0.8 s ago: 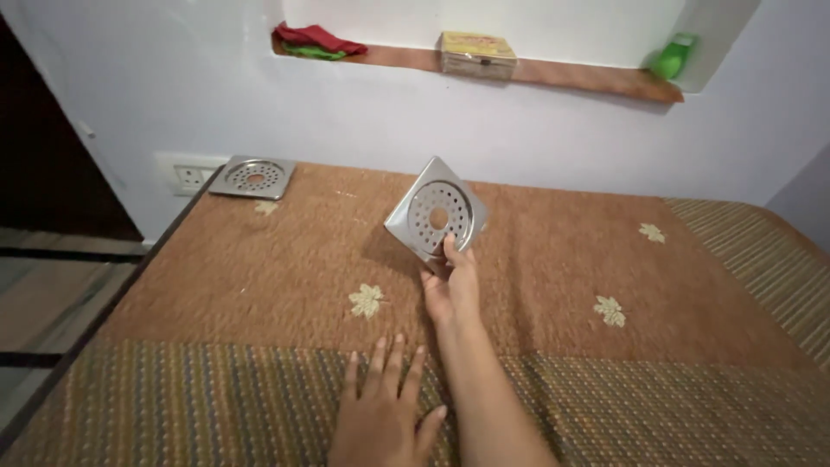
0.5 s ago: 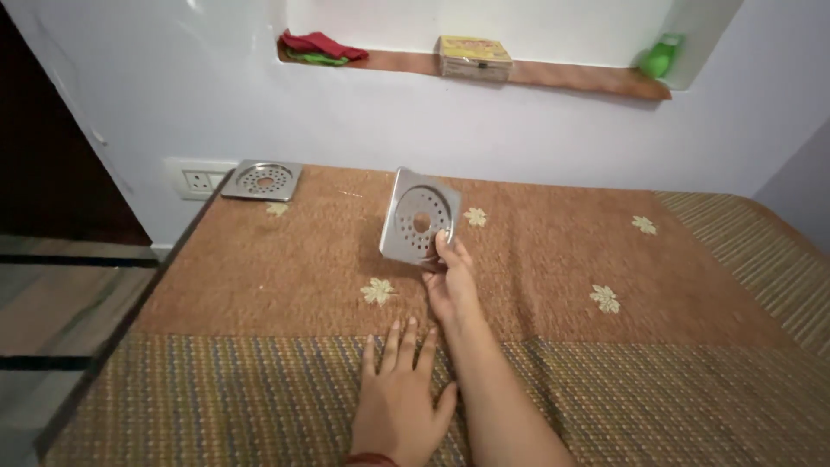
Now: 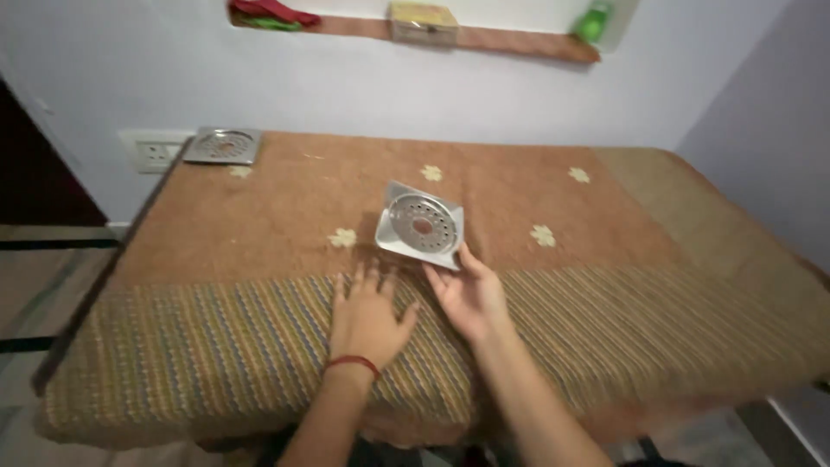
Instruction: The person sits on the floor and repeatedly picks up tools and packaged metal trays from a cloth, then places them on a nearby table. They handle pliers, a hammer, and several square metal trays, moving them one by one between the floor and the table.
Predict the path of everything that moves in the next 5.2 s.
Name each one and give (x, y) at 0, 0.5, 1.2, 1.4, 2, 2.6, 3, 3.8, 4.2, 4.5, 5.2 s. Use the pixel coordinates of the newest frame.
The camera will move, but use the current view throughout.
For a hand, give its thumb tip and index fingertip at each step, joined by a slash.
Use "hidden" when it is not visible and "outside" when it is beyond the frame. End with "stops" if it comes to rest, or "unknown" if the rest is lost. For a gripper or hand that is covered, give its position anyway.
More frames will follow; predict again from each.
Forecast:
square perforated steel drain cover: (423, 227) (590, 353) outside outside outside hidden hidden hidden hidden hidden hidden
square perforated steel drain cover: (223, 145) (223, 145) (223, 145) (223, 145) (223, 145) (223, 145) (223, 145) (223, 145) (223, 145) (223, 145) (231, 129)
left hand: (414, 306)/(390, 263) (406, 313)/(392, 283) outside outside outside outside outside (395, 335)/(363, 287) (342, 314)/(305, 285) (311, 208)/(302, 198) (242, 119)/(250, 132)
right hand: (464, 247)/(451, 241) (657, 416)/(628, 380) outside outside outside outside outside (465, 345)/(464, 309) (359, 293)/(354, 259) (354, 287)/(350, 253) (356, 283)/(353, 251)

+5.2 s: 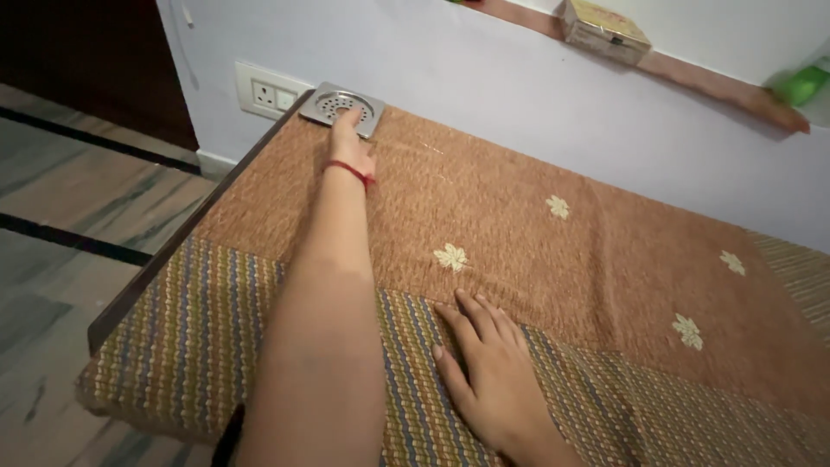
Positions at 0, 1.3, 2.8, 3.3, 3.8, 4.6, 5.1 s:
square perforated steel drain cover: (342, 110) (461, 293) outside outside outside outside outside
left hand: (358, 103)/(359, 118) (432, 332)/(430, 303) outside outside outside outside outside
right hand: (440, 350)/(446, 304) (437, 367)/(442, 327) outside outside outside outside outside

